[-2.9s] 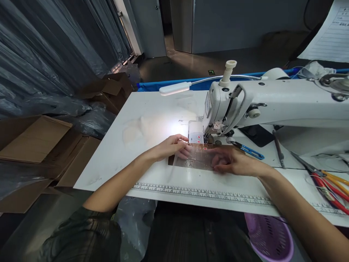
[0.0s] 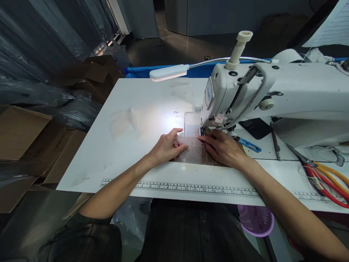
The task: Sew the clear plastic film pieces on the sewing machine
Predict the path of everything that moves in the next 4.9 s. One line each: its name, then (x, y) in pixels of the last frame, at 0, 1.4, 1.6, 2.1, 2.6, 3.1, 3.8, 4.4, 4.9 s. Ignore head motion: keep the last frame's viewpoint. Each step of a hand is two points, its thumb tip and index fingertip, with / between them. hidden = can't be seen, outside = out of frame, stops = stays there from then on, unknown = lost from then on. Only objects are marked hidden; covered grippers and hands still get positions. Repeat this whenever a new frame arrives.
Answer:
left hand: (187, 147)/(186, 133) (188, 138)/(184, 131) (194, 144)/(194, 143) (198, 143)/(200, 135) (198, 145)/(203, 135) stops
right hand: (205, 145)/(198, 138) (210, 157)/(198, 155) (210, 157)/(198, 154) (210, 150)/(200, 147) stops

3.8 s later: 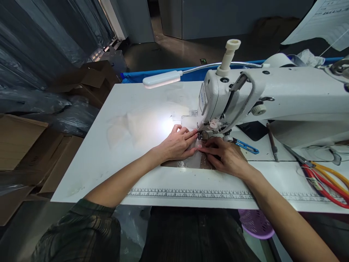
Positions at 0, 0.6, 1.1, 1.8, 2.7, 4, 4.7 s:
left hand: (197, 150)/(198, 138) (196, 150)/(198, 140) (198, 150)/(198, 139) (197, 154)/(198, 145) (193, 138)/(194, 131) (195, 151)/(197, 152) (195, 156)/(194, 155)
right hand: (207, 155)/(198, 150) (208, 154)/(198, 150) (207, 155)/(198, 150) (207, 154)/(198, 148) (212, 149)/(204, 142) (210, 147)/(201, 142) (208, 151)/(199, 143)

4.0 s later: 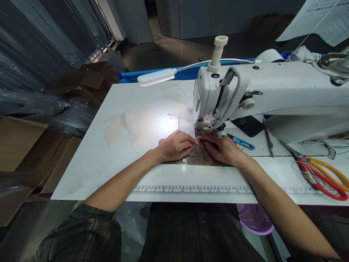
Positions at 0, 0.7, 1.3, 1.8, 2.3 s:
left hand: (192, 148)/(194, 149) (192, 153)/(191, 152) (192, 151)/(193, 146) (192, 151)/(194, 140) (192, 148)/(193, 137)
right hand: (207, 144)/(198, 139) (205, 148)/(197, 140) (204, 148)/(197, 141) (208, 145)/(200, 140) (213, 136)/(210, 138)

